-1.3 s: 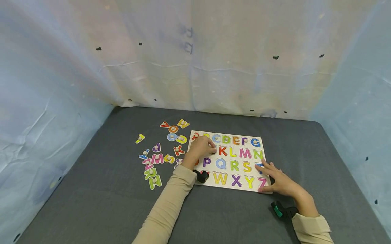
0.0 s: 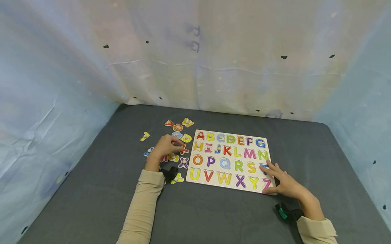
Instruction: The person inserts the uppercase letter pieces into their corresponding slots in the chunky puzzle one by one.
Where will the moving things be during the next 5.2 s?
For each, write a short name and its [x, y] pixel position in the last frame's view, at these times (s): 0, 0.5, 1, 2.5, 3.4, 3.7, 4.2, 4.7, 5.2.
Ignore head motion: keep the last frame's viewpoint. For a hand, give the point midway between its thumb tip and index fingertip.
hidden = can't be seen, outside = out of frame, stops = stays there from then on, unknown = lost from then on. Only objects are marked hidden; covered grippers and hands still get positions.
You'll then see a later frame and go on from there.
red letter K piece: [184, 150] [183, 149] [188, 147] [227, 151] stops
left hand: [181, 148] [178, 151] [183, 147] [223, 150] [219, 148] [211, 145] [184, 139] [158, 135] [142, 133]

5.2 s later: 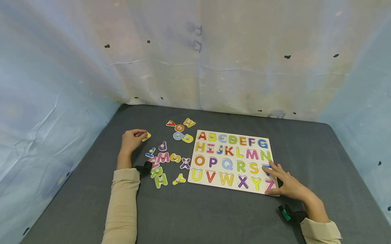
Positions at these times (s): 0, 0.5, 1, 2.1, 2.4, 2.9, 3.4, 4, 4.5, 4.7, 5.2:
yellow-green letter L piece: [147, 137] [147, 136] [150, 138] [161, 138] [173, 141] [197, 147] [213, 149] [231, 152] [238, 153] stops
left hand: [144, 133] [143, 137] [145, 140] [156, 138] [170, 140] [194, 146] [210, 147] [229, 150] [235, 151] stops

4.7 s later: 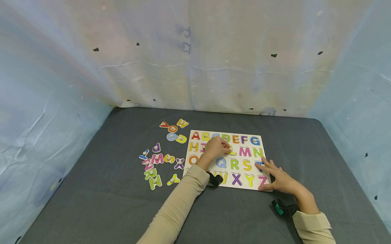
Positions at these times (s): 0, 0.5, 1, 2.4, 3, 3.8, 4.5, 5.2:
pink letter M piece: [157, 159] [157, 159] [157, 159] [157, 159] [158, 159] [158, 158] [160, 152] [185, 149]
left hand: [229, 150] [229, 150] [228, 149] [168, 152] [155, 157] [153, 159] [156, 152] [182, 149]

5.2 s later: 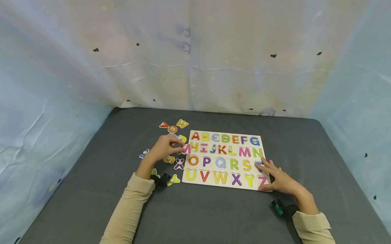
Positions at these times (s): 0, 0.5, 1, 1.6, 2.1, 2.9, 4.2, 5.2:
pink letter M piece: [185, 149] [210, 150] [231, 153] [245, 152] stops
left hand: [182, 149] [207, 151] [229, 153] [242, 151] [244, 151] [242, 150] [198, 159] [153, 178]

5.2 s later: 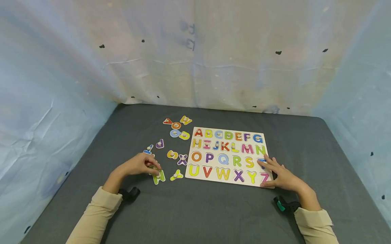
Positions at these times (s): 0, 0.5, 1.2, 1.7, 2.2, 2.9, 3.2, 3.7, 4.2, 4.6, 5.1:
green letter N piece: [159, 178] [159, 177] [163, 175] [170, 168] [187, 157] [228, 151] [241, 152] [256, 151] [260, 149] stops
left hand: [157, 173] [155, 178] [159, 176] [166, 170] [183, 158] [224, 152] [238, 152] [251, 151] [258, 149] stops

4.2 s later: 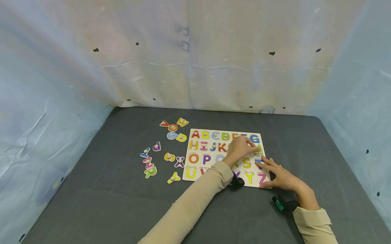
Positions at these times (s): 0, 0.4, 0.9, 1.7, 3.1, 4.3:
left hand: [255, 149] [256, 149] [256, 152] [254, 148] [177, 124] [169, 126]

